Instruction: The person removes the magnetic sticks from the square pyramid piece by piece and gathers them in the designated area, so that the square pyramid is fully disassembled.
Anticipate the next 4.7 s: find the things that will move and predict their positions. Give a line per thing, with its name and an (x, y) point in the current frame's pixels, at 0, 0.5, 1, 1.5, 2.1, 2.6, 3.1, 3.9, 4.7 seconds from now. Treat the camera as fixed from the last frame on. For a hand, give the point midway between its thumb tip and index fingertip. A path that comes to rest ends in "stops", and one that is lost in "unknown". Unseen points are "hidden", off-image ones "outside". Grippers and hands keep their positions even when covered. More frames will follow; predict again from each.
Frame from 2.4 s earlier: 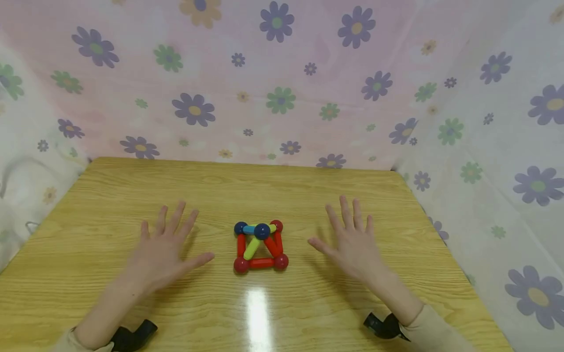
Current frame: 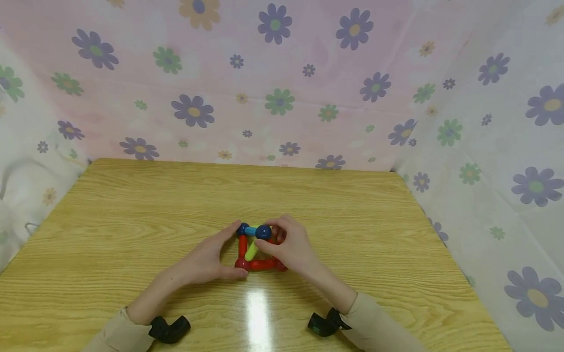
dark blue magnetic ball: (264, 233) (263, 233) (262, 233) (262, 233) (267, 229) (268, 230) (271, 228) (278, 221) (286, 204)
right hand: (263, 238) (259, 239) (259, 239) (259, 239) (263, 233) (265, 235) (268, 231) (280, 222) (290, 205)

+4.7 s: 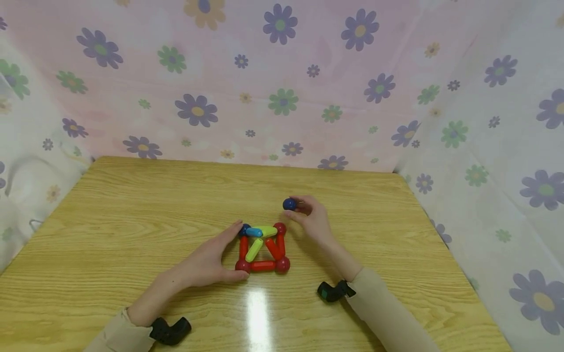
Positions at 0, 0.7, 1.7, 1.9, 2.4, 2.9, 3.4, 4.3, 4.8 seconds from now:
dark blue magnetic ball: (289, 204) (287, 190) (281, 181) stops
right hand: (292, 205) (291, 189) (286, 179) (286, 179) (287, 180) (288, 181) (290, 181) (304, 186) (300, 206)

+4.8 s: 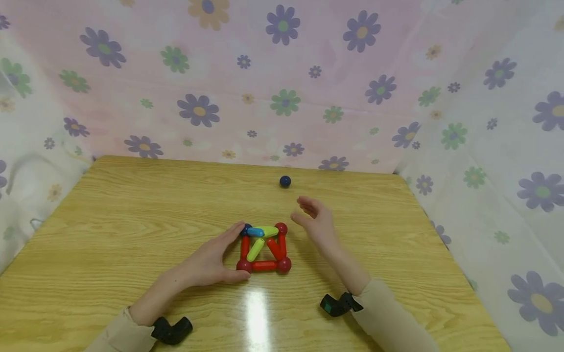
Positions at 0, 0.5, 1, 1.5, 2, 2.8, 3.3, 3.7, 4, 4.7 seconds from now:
red magnetic stick: (275, 249) (275, 249) (275, 249) (275, 249) (275, 249) (291, 249) (299, 255) (301, 257) stops
right hand: (301, 206) (292, 227) (284, 241) (279, 250) (278, 252) (292, 253) (295, 259) (296, 264) stops

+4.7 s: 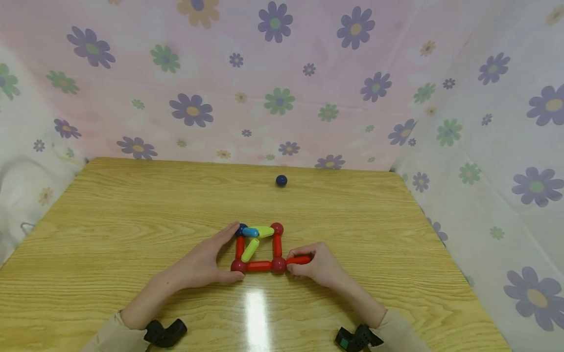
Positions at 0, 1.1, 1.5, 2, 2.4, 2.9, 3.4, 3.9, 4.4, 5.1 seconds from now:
red magnetic stick: (299, 260) (299, 260) (302, 256) (302, 252) (305, 243) (309, 234) (308, 210) (303, 201) (307, 196) (306, 194)
right hand: (291, 267) (291, 267) (293, 264) (293, 255) (299, 245) (306, 233) (310, 209) (308, 200) (313, 194) (315, 192)

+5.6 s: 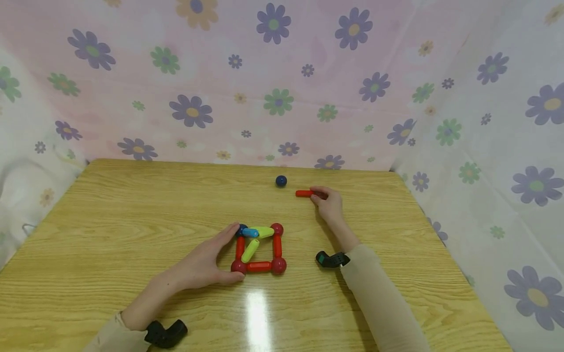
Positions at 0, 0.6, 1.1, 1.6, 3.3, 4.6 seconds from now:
right hand: (316, 192) (316, 191) (320, 190) (313, 201) (274, 231) (273, 235)

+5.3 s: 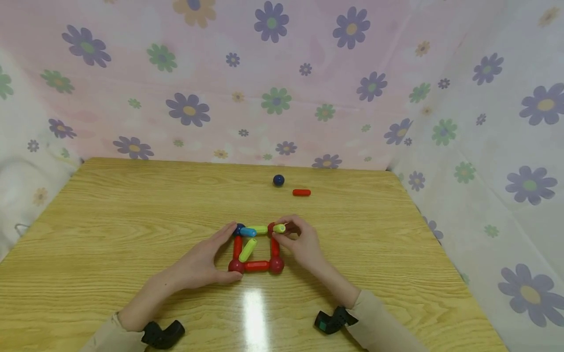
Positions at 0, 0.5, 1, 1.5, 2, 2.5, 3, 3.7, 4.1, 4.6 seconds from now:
yellow-green magnetic stick: (279, 229) (289, 227) (292, 229) (291, 229) (291, 230) (293, 230) (294, 228) (293, 222) (298, 215) (302, 207)
right hand: (280, 231) (287, 229) (288, 229) (286, 230) (285, 232) (287, 231) (288, 228) (290, 222) (298, 215) (307, 206)

